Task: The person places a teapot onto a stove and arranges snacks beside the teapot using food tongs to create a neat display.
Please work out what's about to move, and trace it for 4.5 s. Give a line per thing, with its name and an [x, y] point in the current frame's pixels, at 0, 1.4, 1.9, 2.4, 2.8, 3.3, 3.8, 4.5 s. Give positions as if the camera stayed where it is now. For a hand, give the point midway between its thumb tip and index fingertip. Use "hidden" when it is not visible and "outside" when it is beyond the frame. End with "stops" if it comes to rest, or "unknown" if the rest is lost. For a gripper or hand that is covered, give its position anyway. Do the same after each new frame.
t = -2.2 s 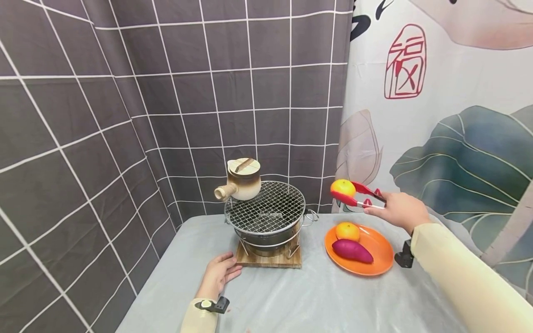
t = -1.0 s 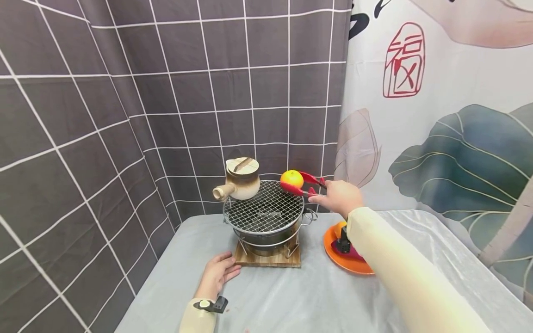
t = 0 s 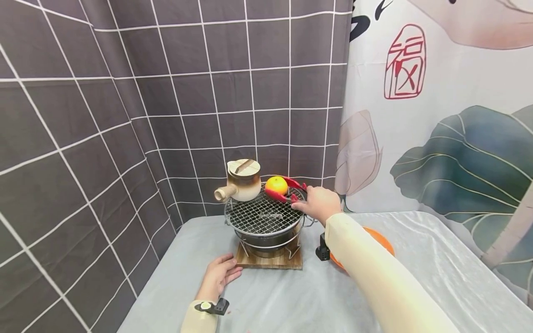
red-tipped food tongs: [291, 192] [310, 188] [349, 193] [370, 213] [374, 225] [373, 231] [373, 236] [373, 239]
right hand: [305, 203] [323, 198] [360, 203] [384, 221] [390, 233] [389, 239] [389, 244] [389, 246]

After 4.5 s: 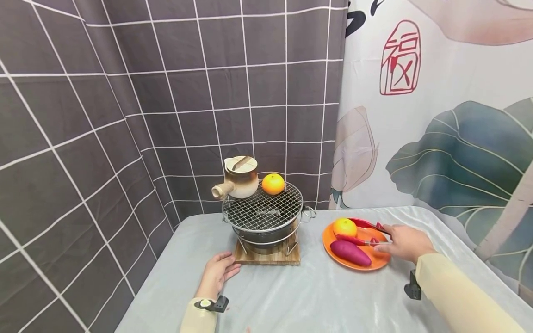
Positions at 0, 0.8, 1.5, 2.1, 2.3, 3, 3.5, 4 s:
red-tipped food tongs: [370, 234] [368, 221] [363, 205] [350, 195] [346, 192] [327, 193] [316, 197] [314, 199]
orange: [345, 228] [344, 216] [337, 200] [324, 191] [319, 189] [300, 190] [289, 197] [287, 199]
right hand: [385, 241] [382, 227] [375, 211] [361, 200] [357, 198] [339, 196] [330, 200] [327, 203]

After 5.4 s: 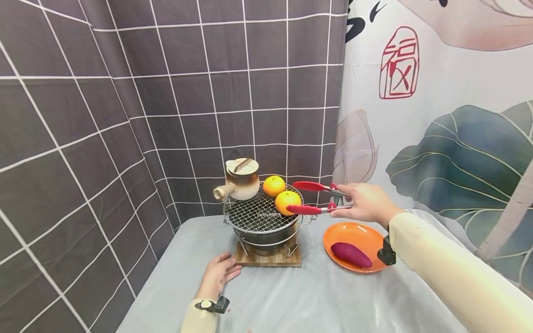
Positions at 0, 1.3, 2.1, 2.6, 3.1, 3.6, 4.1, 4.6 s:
red-tipped food tongs: [325, 198] [383, 241] [382, 256] [382, 255] [377, 239] [374, 215] [366, 197] [352, 182]
purple sweet potato: [351, 254] [351, 254] [351, 254] [351, 254] [346, 235] [343, 213] [334, 194] [321, 181]
right hand: [338, 200] [400, 248] [398, 263] [397, 261] [391, 245] [386, 221] [377, 201] [364, 185]

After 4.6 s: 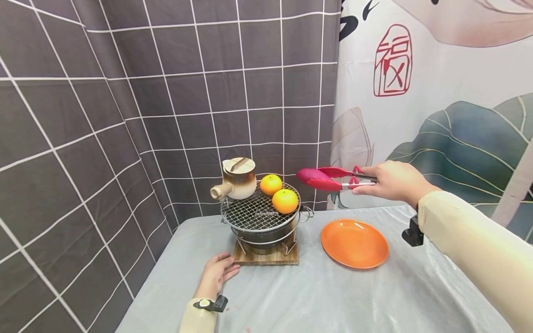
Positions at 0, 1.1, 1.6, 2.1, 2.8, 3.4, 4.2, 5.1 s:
red-tipped food tongs: [348, 179] [297, 181] [280, 199] [274, 206] [272, 207] [274, 205] [278, 200] [332, 185]
purple sweet potato: [317, 179] [267, 183] [253, 202] [250, 210] [249, 211] [251, 209] stops
right hand: [359, 182] [309, 184] [293, 201] [289, 212] [287, 212] [287, 208] [290, 201] [343, 192]

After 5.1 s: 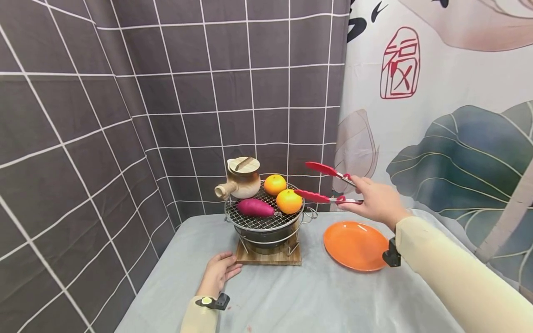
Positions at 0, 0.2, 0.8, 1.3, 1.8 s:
red-tipped food tongs: [336, 187] [350, 185] [387, 187] [403, 208] [408, 229]
right hand: [348, 193] [363, 191] [398, 202] [414, 220] [419, 242]

